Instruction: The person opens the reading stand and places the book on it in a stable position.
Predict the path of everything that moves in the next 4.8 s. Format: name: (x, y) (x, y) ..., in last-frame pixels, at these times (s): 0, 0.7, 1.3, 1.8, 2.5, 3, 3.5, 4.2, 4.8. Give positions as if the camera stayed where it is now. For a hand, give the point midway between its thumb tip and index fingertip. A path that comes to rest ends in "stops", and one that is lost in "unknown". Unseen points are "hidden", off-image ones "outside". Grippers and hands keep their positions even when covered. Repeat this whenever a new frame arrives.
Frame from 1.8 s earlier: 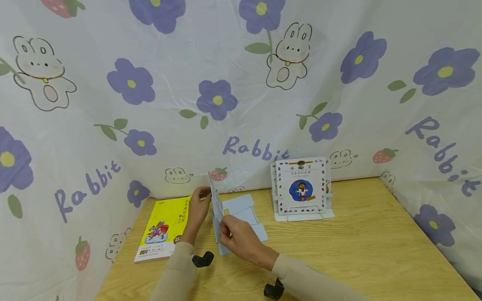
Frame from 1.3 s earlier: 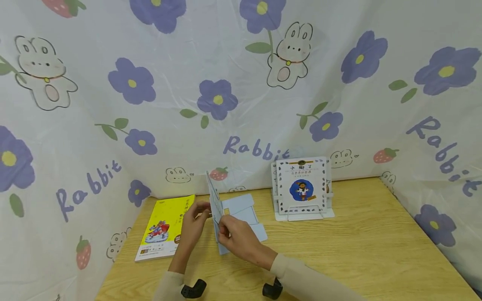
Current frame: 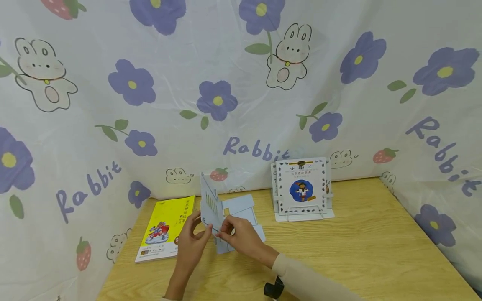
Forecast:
light blue unicorn reading stand: (220, 213) (219, 214) (220, 213) (221, 213) (223, 213) (230, 212) (235, 212) stops
left hand: (203, 216) (197, 213) (198, 212) (202, 212) (209, 212) (221, 213) (230, 215) (233, 216) (222, 204)
right hand: (215, 231) (236, 224) stops

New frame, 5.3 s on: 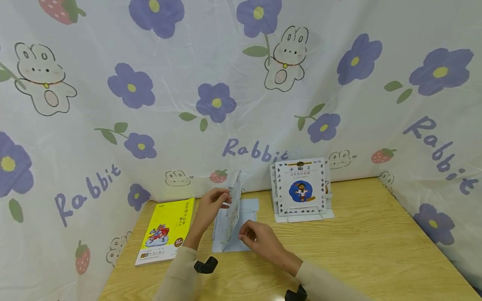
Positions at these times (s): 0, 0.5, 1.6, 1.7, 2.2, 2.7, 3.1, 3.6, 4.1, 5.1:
light blue unicorn reading stand: (235, 213) (235, 213) (235, 212) (235, 213) (237, 213) (235, 215) (234, 215) (234, 212) (235, 210) (237, 201)
left hand: (223, 192) (225, 183) (231, 177) (231, 177) (230, 178) (223, 181) (216, 183) (209, 186) (205, 189) (204, 190)
right hand: (233, 234) (230, 238) (225, 232) (225, 231) (229, 232) (235, 231) (243, 227) (251, 217) (256, 207) (257, 190)

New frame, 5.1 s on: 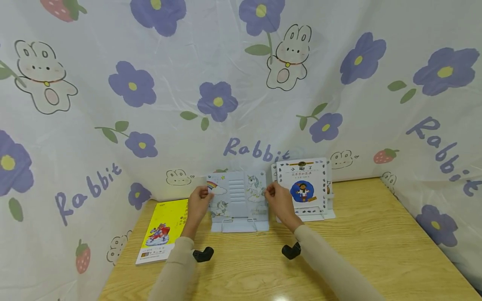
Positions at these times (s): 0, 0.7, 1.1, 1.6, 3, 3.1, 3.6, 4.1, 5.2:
left hand: (205, 190) (206, 188) (206, 188) (195, 193) (146, 229) (146, 230) (150, 231) (150, 232) (143, 224)

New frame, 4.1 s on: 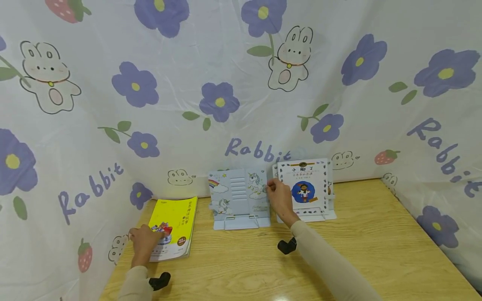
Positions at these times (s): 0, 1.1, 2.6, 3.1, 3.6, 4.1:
yellow book: (170, 227) (169, 225) (176, 201) (193, 190) (212, 182) (222, 176)
left hand: (151, 232) (145, 224) (151, 200) (168, 189) (187, 182) (198, 178)
right hand: (259, 185) (259, 185) (257, 182) (232, 194) (228, 192) (238, 189)

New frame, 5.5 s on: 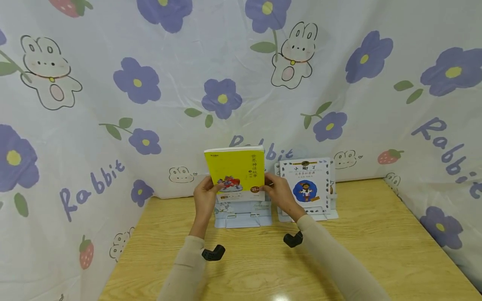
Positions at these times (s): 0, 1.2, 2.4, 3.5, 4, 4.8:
yellow book: (237, 175) (236, 176) (236, 177) (237, 179) (238, 182) (239, 186)
left hand: (216, 178) (215, 179) (214, 180) (211, 183) (212, 185) (212, 189)

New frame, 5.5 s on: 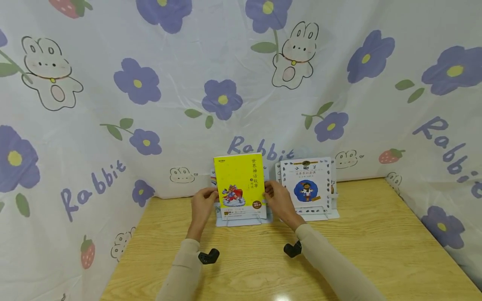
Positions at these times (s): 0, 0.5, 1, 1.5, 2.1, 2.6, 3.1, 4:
left hand: (211, 189) (202, 184) (204, 185) stops
right hand: (256, 189) (258, 191) (255, 212) (253, 216) (251, 214) (252, 213) stops

